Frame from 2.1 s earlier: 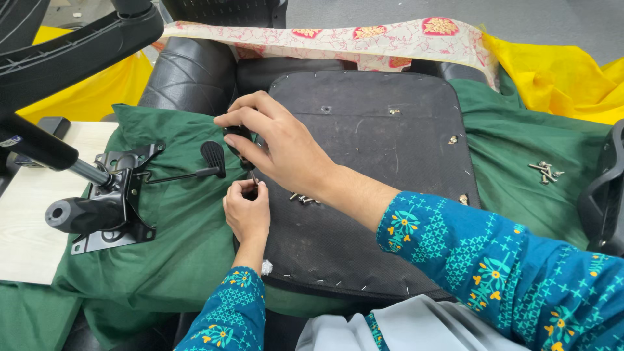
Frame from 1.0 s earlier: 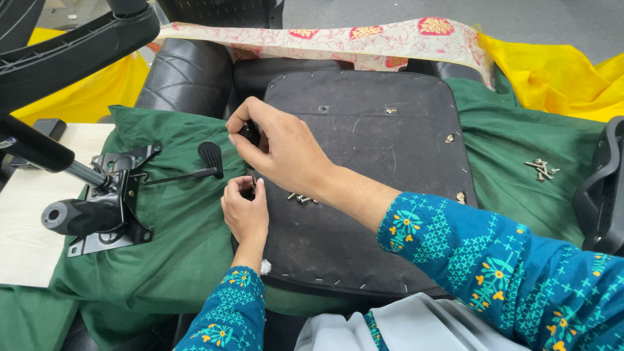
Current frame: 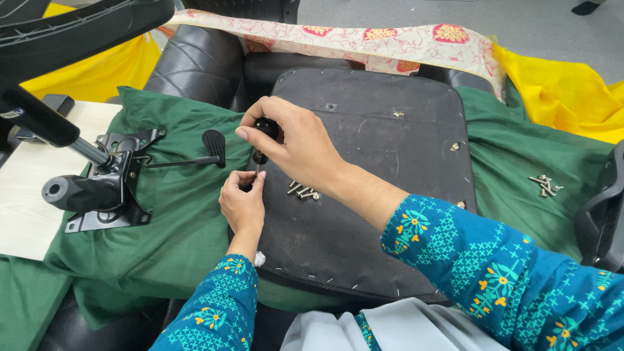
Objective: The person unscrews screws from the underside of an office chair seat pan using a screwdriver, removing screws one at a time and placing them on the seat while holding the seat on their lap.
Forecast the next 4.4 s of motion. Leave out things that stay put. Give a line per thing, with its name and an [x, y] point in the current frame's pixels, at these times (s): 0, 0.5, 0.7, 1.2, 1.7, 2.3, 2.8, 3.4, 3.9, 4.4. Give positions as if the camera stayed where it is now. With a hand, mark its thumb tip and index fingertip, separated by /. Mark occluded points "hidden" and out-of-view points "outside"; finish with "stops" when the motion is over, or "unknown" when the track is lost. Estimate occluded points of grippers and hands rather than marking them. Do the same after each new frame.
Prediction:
black-handled screwdriver: [260, 151] [253, 151] [255, 154] [248, 150] [256, 151] [251, 148] [302, 177] [353, 182] [364, 180] [369, 177]
long silver screw: hidden hidden hidden hidden hidden hidden [254, 168] [258, 164] [262, 157] [265, 160]
left hand: [261, 173]/[253, 178] [265, 172]/[251, 178] [263, 172]/[253, 179] [262, 174]/[254, 179] [260, 173]/[252, 177] [257, 169]/[246, 175] [255, 168]/[250, 168] [265, 161]/[263, 148] [265, 158]/[258, 162] [267, 152]/[253, 158]
right hand: [242, 132]/[251, 124] [237, 140]/[242, 114] [238, 148]/[259, 129] [250, 137]/[229, 113] [238, 145]/[251, 126] [250, 134]/[233, 110] [325, 184]/[321, 162] [364, 205]/[362, 198] [367, 198]/[369, 203] [370, 194]/[371, 201]

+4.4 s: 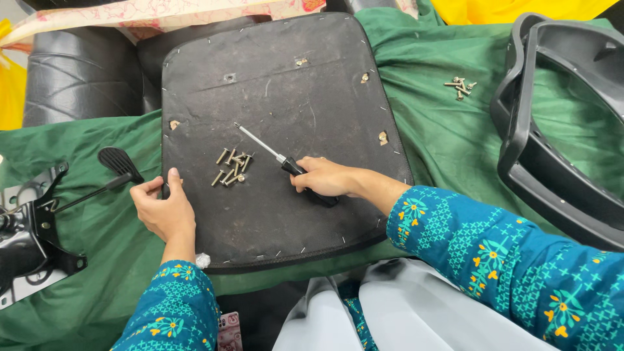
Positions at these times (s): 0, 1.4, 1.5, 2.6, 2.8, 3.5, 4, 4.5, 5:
black-handled screwdriver: [289, 165] [290, 174] [289, 175] [285, 185] [286, 185] [283, 187] [283, 188] [285, 197] [288, 191]
long silver screw: [175, 181] hidden hidden hidden hidden [167, 205] [161, 210] hidden hidden
left hand: [173, 172]/[161, 184] [174, 186]/[172, 200] [175, 187]/[170, 199] [177, 192]/[160, 203] [175, 193]/[171, 205] [175, 196]/[152, 207] [167, 203]/[165, 203] [172, 186]/[161, 198] [173, 191]/[176, 187]
right hand: [295, 183]/[299, 188] [296, 196]/[299, 196] [298, 197]/[299, 197] [297, 204]/[301, 205] [297, 205]/[300, 206] [294, 207]/[298, 207] [293, 207]/[296, 209] [298, 213]/[302, 212] [300, 211]/[300, 210]

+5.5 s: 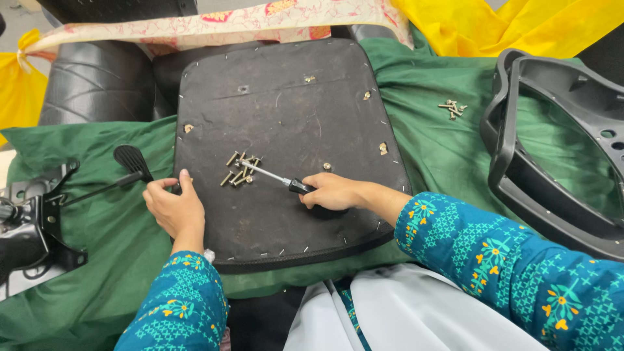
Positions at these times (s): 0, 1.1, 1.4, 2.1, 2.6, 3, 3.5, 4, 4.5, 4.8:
black-handled screwdriver: [295, 185] [295, 192] [294, 189] [293, 184] [292, 191] [294, 200] [293, 195] [289, 191] [293, 203] [296, 202]
left hand: [186, 173]/[173, 184] [188, 181]/[180, 191] [184, 183]/[180, 181] [186, 177]/[178, 184] [180, 190]/[174, 176] [193, 186]/[184, 189] [191, 180]/[172, 187] [182, 185]/[190, 173] [195, 179]/[183, 191] [192, 183]/[188, 183]
right hand: [306, 204]/[305, 204] [308, 214]/[302, 212] [304, 211]/[300, 208] [303, 206]/[298, 204] [307, 213]/[301, 211] [312, 220]/[309, 214] [306, 215]/[306, 210] [301, 209]/[302, 203] [304, 222]/[312, 203] [306, 223]/[315, 207]

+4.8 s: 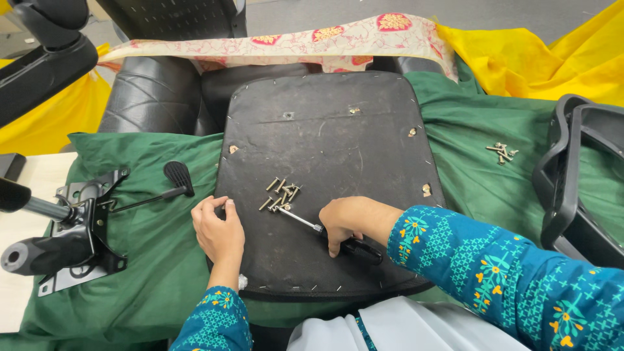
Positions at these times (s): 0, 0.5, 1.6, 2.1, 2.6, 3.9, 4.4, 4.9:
left hand: [229, 202]/[225, 201] [230, 189]/[220, 196] [238, 195]/[220, 201] [235, 210]/[229, 193] [239, 198]/[230, 205] [227, 204]/[226, 197] [233, 202]/[225, 204] [237, 204]/[219, 211]
right hand: [336, 255]/[346, 239] [324, 244]/[337, 225] [323, 242]/[347, 226] [331, 253]/[353, 235] [335, 256]/[359, 240] [328, 250]/[346, 230] [332, 250]/[342, 231] [334, 254]/[342, 231]

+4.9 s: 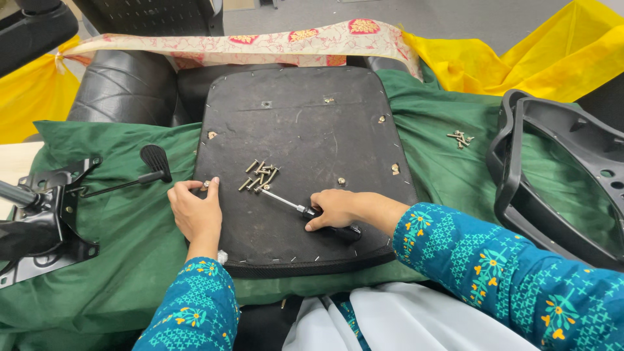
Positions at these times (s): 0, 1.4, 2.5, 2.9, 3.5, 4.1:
black-handled screwdriver: [309, 212] [318, 213] [322, 211] [339, 207] [334, 204] [340, 208]
long silver screw: [206, 184] hidden [242, 177] [264, 173] [295, 167] [295, 167]
left hand: [215, 182]/[197, 188] [224, 182]/[215, 178] [218, 172]/[209, 173] [211, 179]/[202, 179] [214, 184]/[190, 180] [232, 188]/[212, 179]
right hand: [309, 229]/[318, 210] [325, 239]/[336, 222] [323, 223]/[332, 209] [341, 217]/[344, 206] [334, 211]/[337, 209] [341, 225]/[347, 214]

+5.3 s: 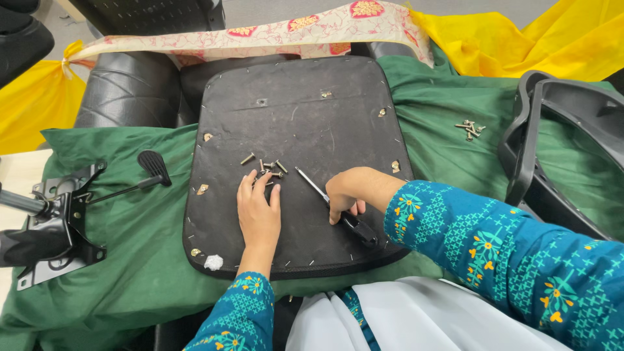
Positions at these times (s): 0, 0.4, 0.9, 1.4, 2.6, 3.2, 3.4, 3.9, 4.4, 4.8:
black-handled screwdriver: [336, 207] [335, 209] [369, 166] [378, 164] [357, 174] [364, 180] [368, 183] [371, 181] [370, 178] [349, 157]
bunch of long silver screws: [267, 175] [266, 178] [286, 162] hidden [294, 187] stops
long silver screw: [248, 159] [248, 159] [248, 159] [248, 159] hidden [261, 153] [278, 150] [285, 156] [290, 157] [243, 151]
left hand: [277, 187]/[269, 176] [291, 185]/[251, 162] [308, 167]/[283, 148] [312, 148]/[280, 128] [265, 155]/[240, 134] [268, 153]/[274, 144] [290, 150]/[293, 142] [293, 157]/[294, 144] [298, 159]/[294, 153] [252, 152]/[249, 146]
right hand: [334, 224]/[345, 213] [332, 226]/[349, 212] [363, 164]/[359, 171] [374, 155]/[367, 159] [347, 166]/[353, 178] [350, 166]/[353, 181] [353, 167]/[352, 184] [355, 163]/[352, 182] [357, 160]/[353, 181] [327, 153]/[332, 153]

